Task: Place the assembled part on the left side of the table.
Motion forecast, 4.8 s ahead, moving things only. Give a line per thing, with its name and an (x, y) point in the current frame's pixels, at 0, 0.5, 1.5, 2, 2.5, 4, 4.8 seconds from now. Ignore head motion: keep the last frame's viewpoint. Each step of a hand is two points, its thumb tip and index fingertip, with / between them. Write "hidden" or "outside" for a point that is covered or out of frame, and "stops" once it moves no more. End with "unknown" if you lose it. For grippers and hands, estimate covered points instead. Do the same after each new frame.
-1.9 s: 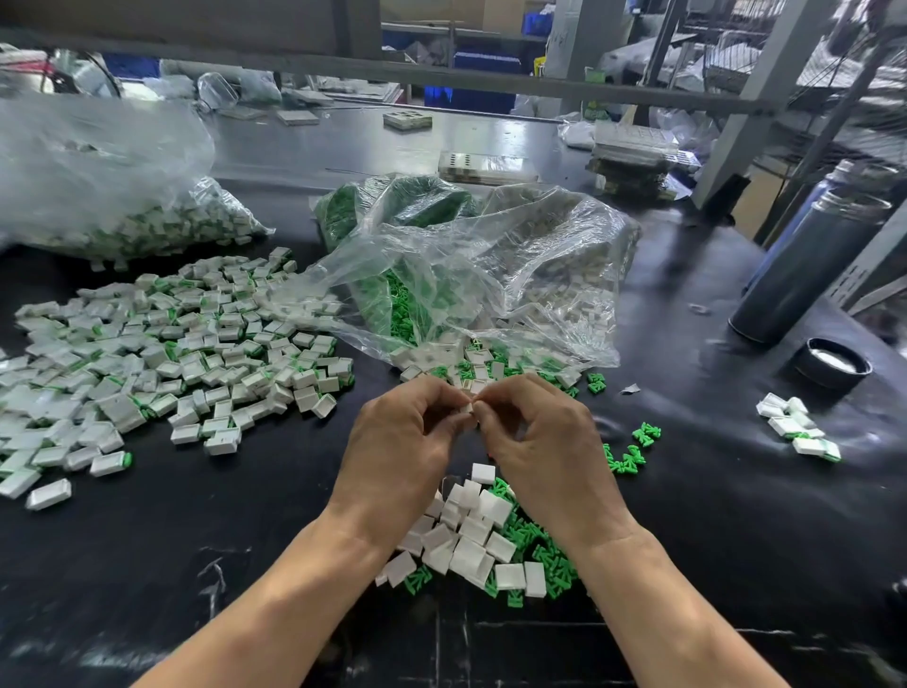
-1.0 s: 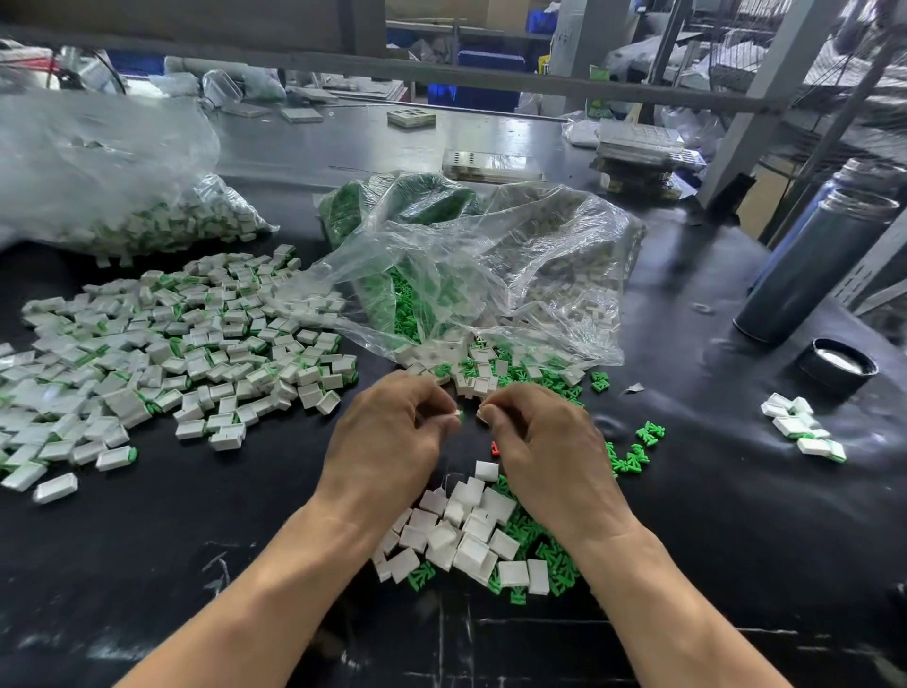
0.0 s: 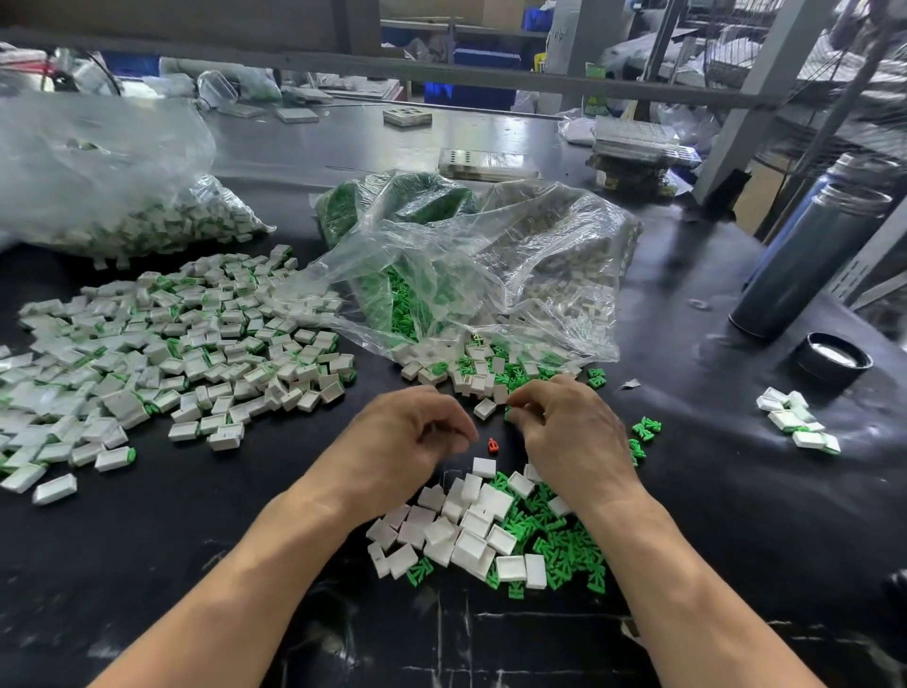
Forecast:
white plastic housing: (483, 467) (484, 469) (460, 387) (452, 397) (470, 399) (463, 394) (463, 411)
green plastic clip: (509, 414) (503, 404) (489, 380) (489, 375) (480, 385) (473, 398) (472, 413)
left hand: (462, 441)/(477, 438) (494, 467)/(501, 459) (467, 403)/(470, 368) (451, 380)/(457, 383) (480, 400)/(472, 406) (463, 400)/(466, 397) (456, 422)/(468, 414)
right hand: (510, 401)/(508, 394) (498, 404)/(508, 397) (488, 393)/(489, 370) (494, 384)/(487, 365) (483, 392)/(478, 373) (478, 398)/(476, 395) (483, 417)/(472, 415)

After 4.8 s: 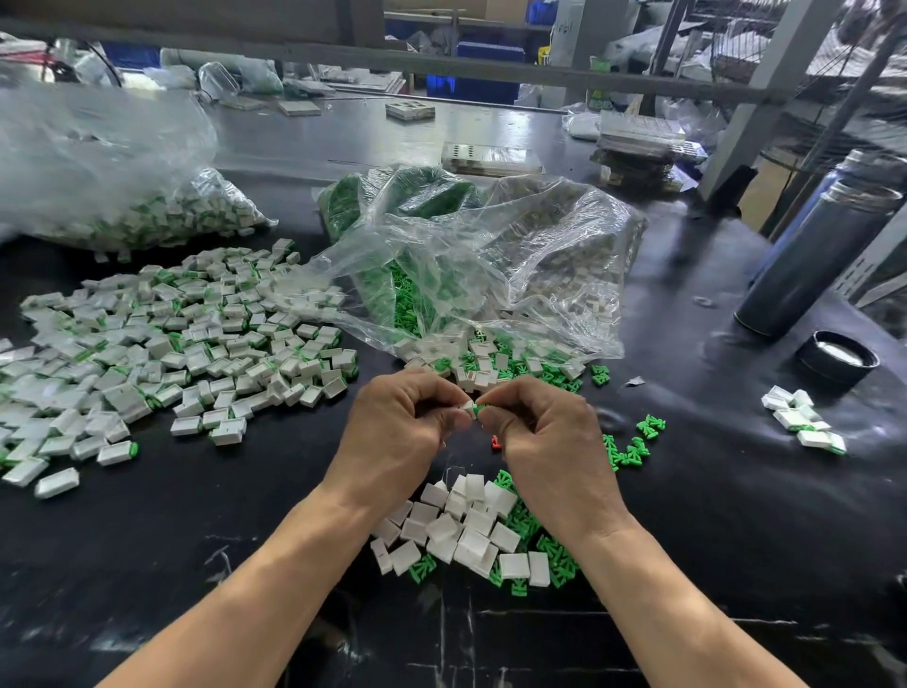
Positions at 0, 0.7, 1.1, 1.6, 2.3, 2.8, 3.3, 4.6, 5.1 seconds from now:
white plastic housing: (466, 407) (465, 413) (468, 399) (470, 408) (473, 390) (500, 396) (509, 400) (509, 400) (506, 393)
green plastic clip: (476, 410) (473, 414) (482, 396) (481, 408) (490, 385) (516, 387) stops
left hand: (460, 418)/(472, 410) (459, 419)/(470, 413) (465, 410)/(473, 389) (470, 415)/(478, 394) (473, 397)/(476, 380) (509, 407)/(507, 396) (521, 414)/(519, 403) (517, 414)/(515, 403) (513, 408)/(511, 387)
right hand: (486, 413)/(476, 412) (490, 418)/(477, 415) (487, 400)/(483, 407) (484, 405)/(482, 419) (503, 380)/(487, 401) (532, 349)/(479, 429) (537, 362)/(482, 376) (532, 362)/(475, 398) (528, 357)/(468, 404)

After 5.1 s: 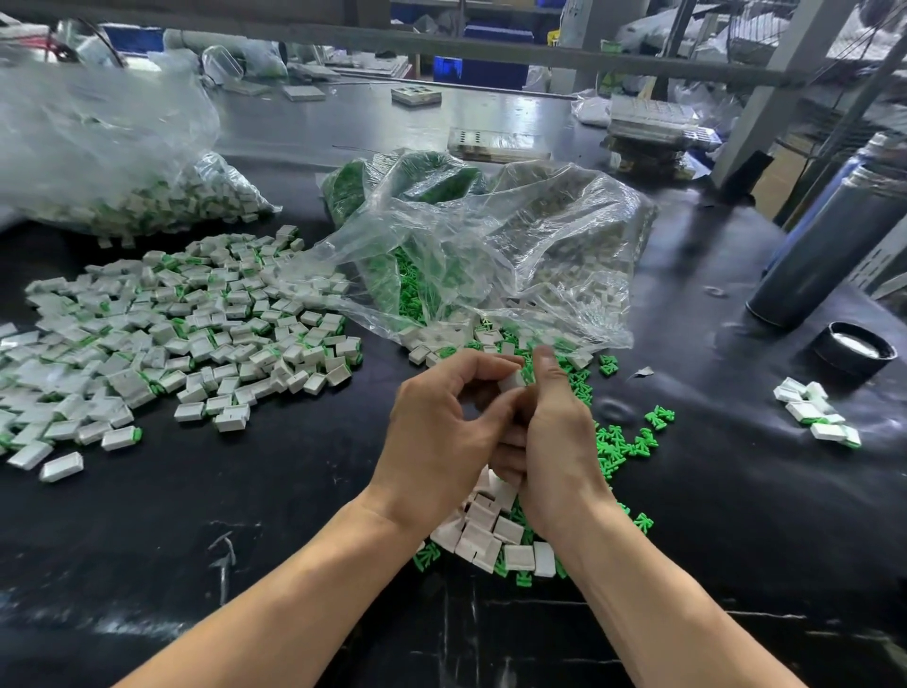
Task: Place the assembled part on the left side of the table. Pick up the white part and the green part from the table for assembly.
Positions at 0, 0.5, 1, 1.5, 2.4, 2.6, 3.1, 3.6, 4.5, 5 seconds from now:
white plastic housing: (512, 382) (502, 381) (509, 386) (508, 386) (477, 377) (481, 379) hidden hidden hidden hidden
green plastic clip: (527, 374) (515, 374) hidden hidden (490, 371) (495, 376) hidden hidden hidden hidden
white plastic housing: (438, 483) (438, 483) (438, 483) (438, 483) (438, 483) (438, 483) (438, 483) (438, 483) (432, 446) (450, 457)
left hand: (519, 396)/(518, 375) (513, 392)/(510, 377) (523, 396)/(522, 381) (522, 395)/(520, 383) (490, 385)/(489, 370) (492, 388)/(484, 371) (413, 367)/(409, 345) (345, 358)/(339, 333) (427, 401)/(427, 408) (441, 375)/(438, 382)
right hand: (535, 344)/(473, 392) (523, 340)/(462, 399) (525, 351)/(471, 374) (526, 353)/(468, 383) (494, 367)/(491, 374) (497, 370)/(494, 383) (518, 360)/(515, 397) (550, 361)/(535, 362) (496, 409)/(497, 412) (443, 427)/(464, 405)

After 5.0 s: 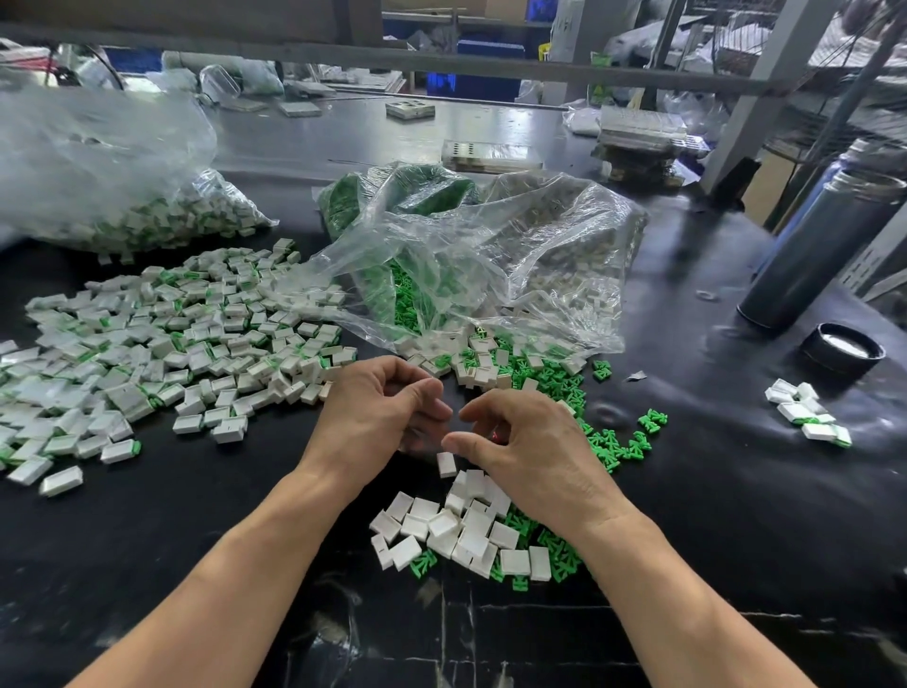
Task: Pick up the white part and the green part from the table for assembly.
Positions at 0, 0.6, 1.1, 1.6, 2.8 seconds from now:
white plastic housing: (428, 433) (436, 429) (436, 429) (435, 430) (463, 441)
left hand: (436, 383)/(434, 390) (446, 410)/(444, 409) (460, 446)/(452, 442) (455, 403)/(452, 401) (465, 434)/(478, 426)
right hand: (439, 435)/(459, 412) (488, 411)/(492, 410) (542, 389)/(534, 388) (543, 389)/(556, 377) (522, 392)/(524, 395)

